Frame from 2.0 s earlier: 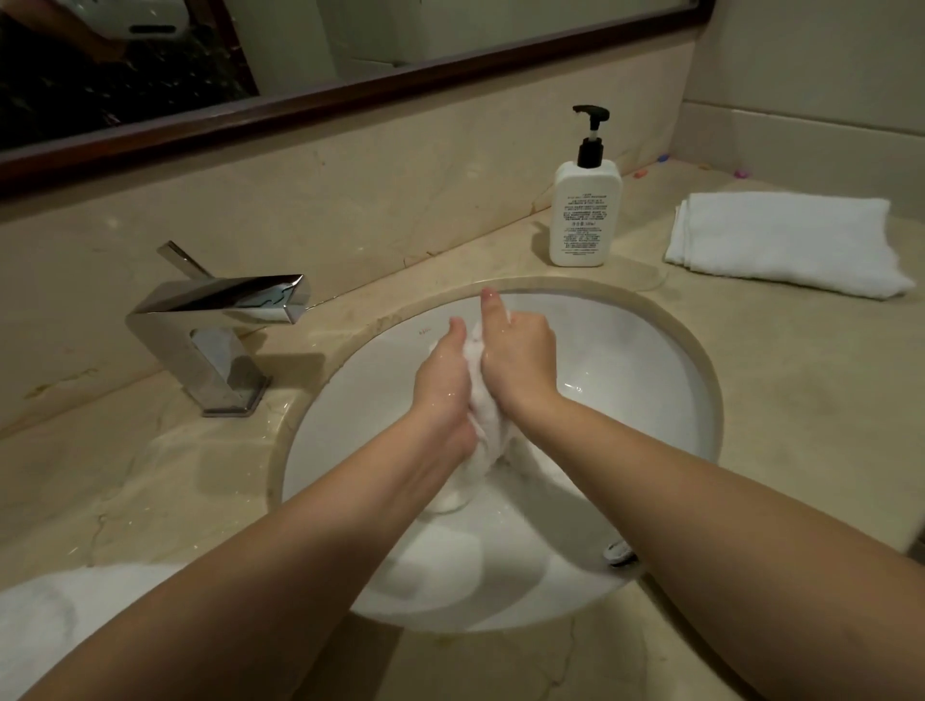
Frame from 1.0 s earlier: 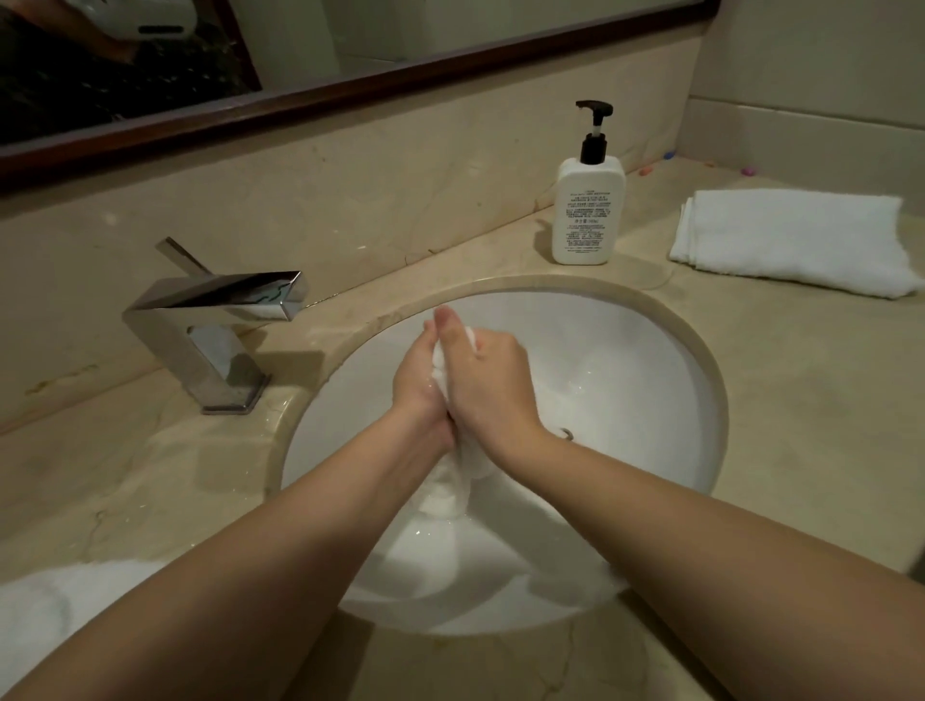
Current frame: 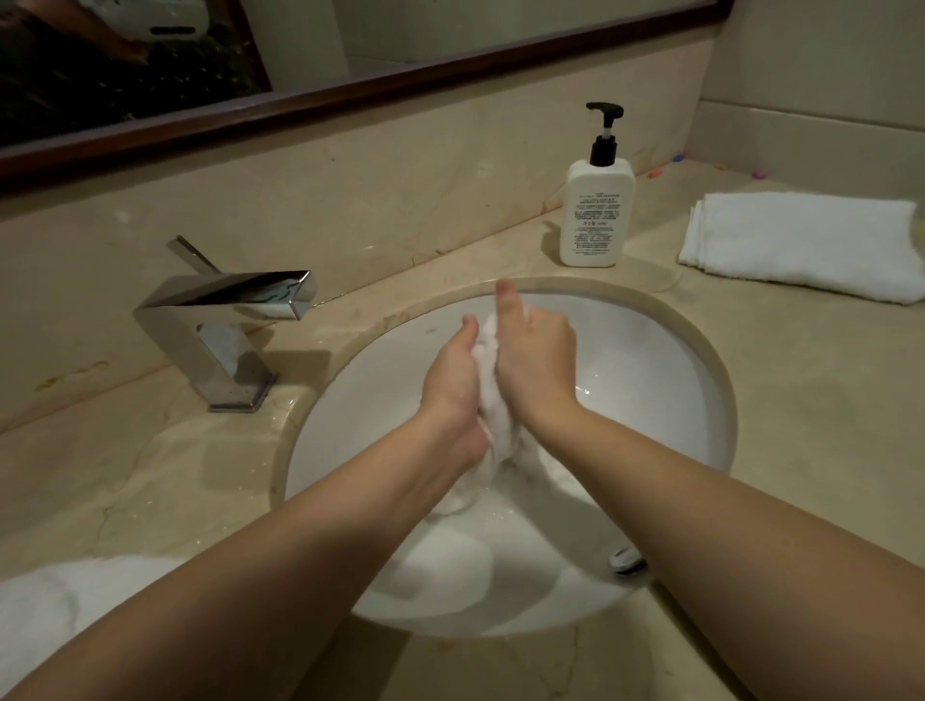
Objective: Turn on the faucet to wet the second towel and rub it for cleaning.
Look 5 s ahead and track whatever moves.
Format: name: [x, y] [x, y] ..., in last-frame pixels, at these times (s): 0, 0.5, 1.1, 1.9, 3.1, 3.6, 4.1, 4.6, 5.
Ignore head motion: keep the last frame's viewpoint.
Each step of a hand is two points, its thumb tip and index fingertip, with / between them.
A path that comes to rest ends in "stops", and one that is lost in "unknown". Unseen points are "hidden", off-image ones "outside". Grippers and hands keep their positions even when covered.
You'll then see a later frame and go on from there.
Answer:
wet white towel: [494, 426] [462, 467] [459, 473] [477, 430] [486, 422] [493, 430] [497, 440] [499, 429] [483, 383]
left hand: [467, 319]/[518, 338] [454, 315]/[492, 346] [452, 309]/[487, 345] [462, 294]/[513, 331] [470, 288]/[510, 337] [475, 385]/[478, 401] [494, 389]/[478, 421] [511, 399]/[505, 413] [461, 288]/[483, 295]
right hand: [493, 283]/[503, 351] [460, 301]/[480, 371] [455, 300]/[469, 371] [486, 278]/[493, 349] [495, 286]/[517, 347] [527, 356]/[520, 365] [505, 379]/[505, 379] [510, 342]/[503, 355] [489, 298]/[477, 304]

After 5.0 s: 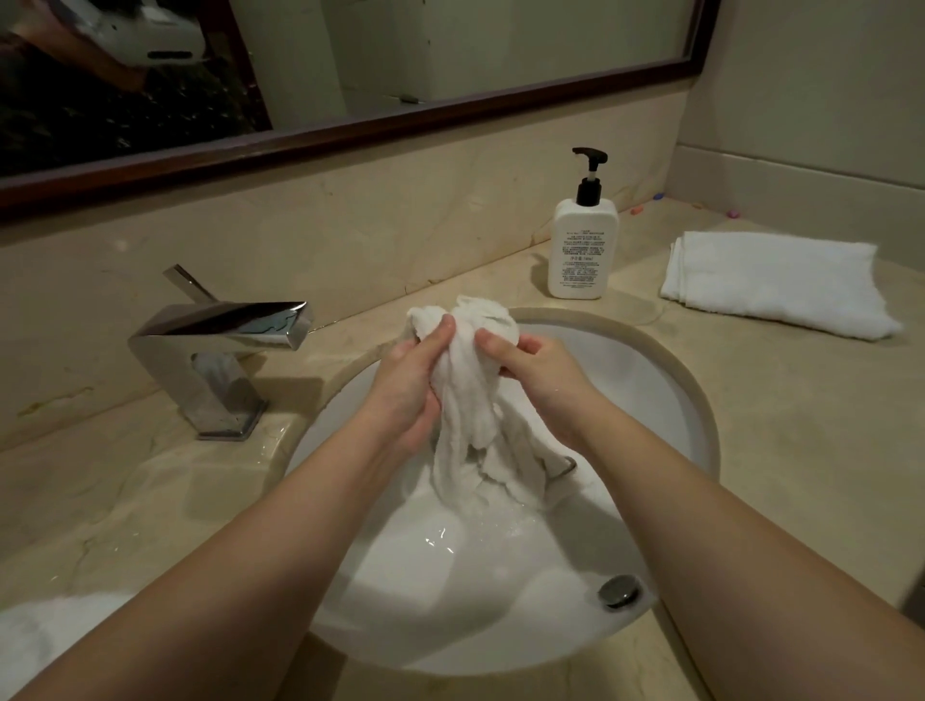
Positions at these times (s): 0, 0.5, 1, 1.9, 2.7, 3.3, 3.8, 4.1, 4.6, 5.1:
wet white towel: [474, 412] [492, 414] [486, 422] [485, 427] [486, 444] [473, 459] [490, 464] [490, 459] [497, 456] [479, 487]
left hand: [453, 318]/[475, 325] [463, 328]/[474, 343] [442, 326]/[470, 355] [407, 323]/[426, 350] [476, 313]/[514, 373] [433, 333]/[478, 368] [449, 326]/[486, 370] [451, 333]/[492, 371] [452, 337]/[496, 371] [447, 343]/[490, 374]
right hand: [481, 329]/[468, 334] [504, 315]/[501, 328] [525, 299]/[499, 324] [517, 292]/[504, 339] [492, 315]/[489, 379] [469, 334]/[477, 392] [475, 313]/[472, 380] [478, 324]/[482, 378] [480, 324]/[483, 386] [462, 339]/[467, 397]

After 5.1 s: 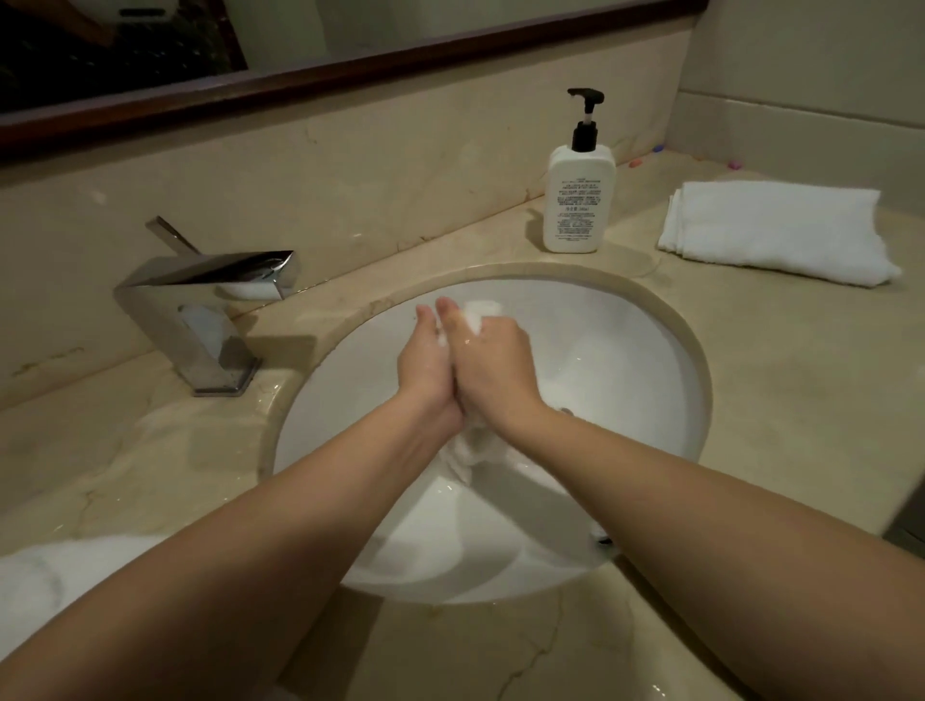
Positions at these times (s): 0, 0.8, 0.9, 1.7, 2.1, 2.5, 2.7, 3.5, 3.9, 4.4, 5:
wet white towel: [474, 438] [481, 431] [490, 415] [471, 421] [491, 404] [479, 403] [477, 412] [474, 416] [473, 406] [478, 322] [485, 380]
left hand: [440, 297]/[484, 328] [451, 297]/[493, 330] [457, 294]/[501, 330] [453, 288]/[497, 327] [465, 289]/[505, 330] [445, 348]/[446, 363] [452, 367]/[446, 393] [458, 367]/[432, 392] [459, 370]/[455, 364] [434, 224]/[458, 229] [446, 292]/[466, 316]
right hand: [454, 290]/[460, 349] [464, 282]/[464, 340] [483, 273]/[479, 336] [481, 278]/[472, 340] [503, 268]/[502, 328] [477, 338]/[480, 332] [484, 365]/[490, 357] [470, 375]/[490, 377] [487, 344]/[498, 357] [482, 223]/[473, 236] [514, 281]/[504, 301]

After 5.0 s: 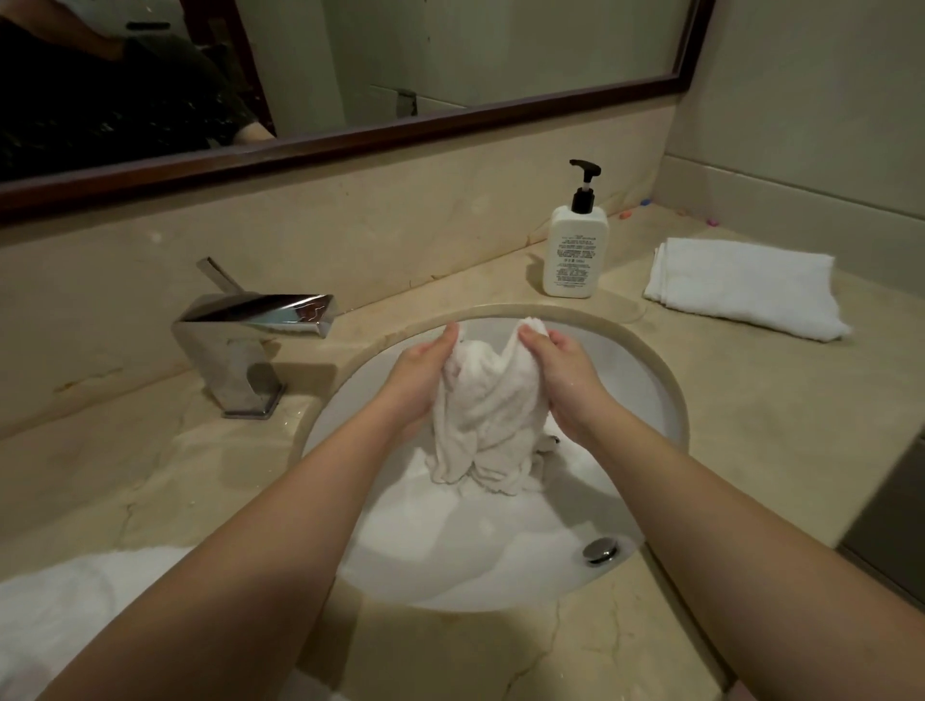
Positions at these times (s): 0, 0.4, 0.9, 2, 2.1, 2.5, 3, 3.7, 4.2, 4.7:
wet white towel: [491, 412] [491, 415] [491, 410] [485, 405] [473, 424] [467, 451] [487, 450] [471, 458] [490, 451] [490, 447]
left hand: [459, 332]/[475, 354] [462, 350]/[474, 363] [458, 313]/[457, 345] [432, 300]/[454, 331] [423, 301]/[452, 333] [429, 317]/[471, 355] [458, 337]/[493, 364] [442, 333]/[482, 363] [456, 329]/[498, 359] [445, 336]/[494, 366]
right hand: [520, 326]/[510, 342] [502, 350]/[508, 350] [541, 332]/[528, 346] [501, 275]/[500, 323] [464, 309]/[478, 355] [454, 313]/[466, 374] [481, 316]/[483, 369] [465, 329]/[481, 383] [489, 316]/[498, 369] [485, 326]/[492, 379]

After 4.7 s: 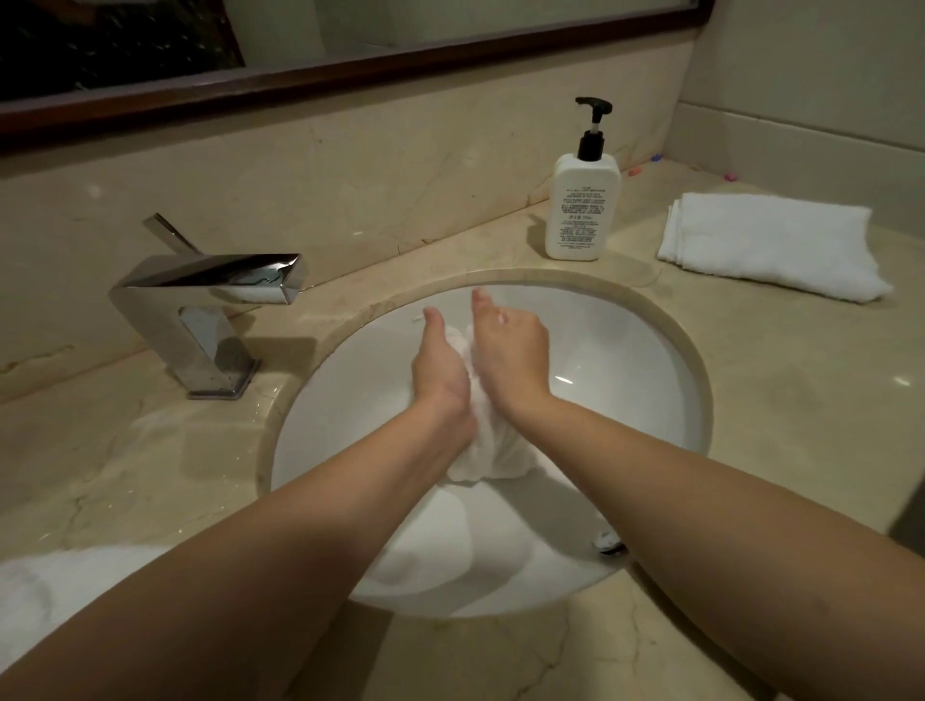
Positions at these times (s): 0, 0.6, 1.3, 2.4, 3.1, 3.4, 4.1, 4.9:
wet white towel: [487, 426] [490, 426] [483, 433] [484, 417] [488, 411] [506, 329] [494, 393] [482, 391]
left hand: [436, 303]/[492, 336] [424, 302]/[485, 339] [427, 300]/[492, 337] [446, 391]/[440, 396] [486, 372]/[486, 374] [469, 246]/[475, 248] [428, 281]/[440, 308] [453, 270]/[465, 291]
right hand: [480, 291]/[488, 350] [481, 296]/[482, 347] [474, 296]/[492, 352] [502, 366]/[500, 361] [505, 360]/[506, 381] [522, 237]/[518, 249] [537, 283]/[537, 307] [506, 240]/[503, 276]

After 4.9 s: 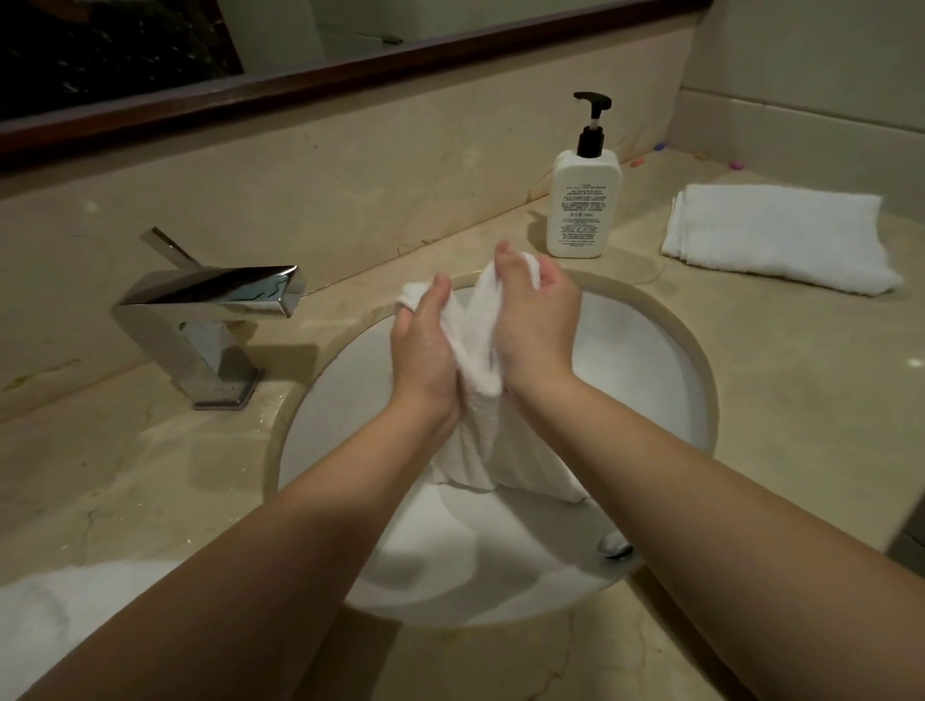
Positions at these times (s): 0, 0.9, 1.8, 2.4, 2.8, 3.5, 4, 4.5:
wet white towel: [484, 397] [456, 451] [462, 448] [463, 449] [499, 440] [485, 450] [495, 444] [493, 441]
left hand: [452, 276]/[465, 296] [422, 297]/[455, 335] [420, 304]/[476, 339] [424, 307]/[481, 337] [438, 302]/[484, 333] [437, 303]/[481, 338] [442, 313]/[499, 341] [443, 308]/[500, 337]
right hand: [505, 244]/[502, 282] [449, 287]/[453, 353] [454, 302]/[469, 364] [462, 302]/[463, 370] [492, 285]/[491, 347] [481, 290]/[486, 351] [481, 291]/[484, 345] [480, 286]/[483, 353]

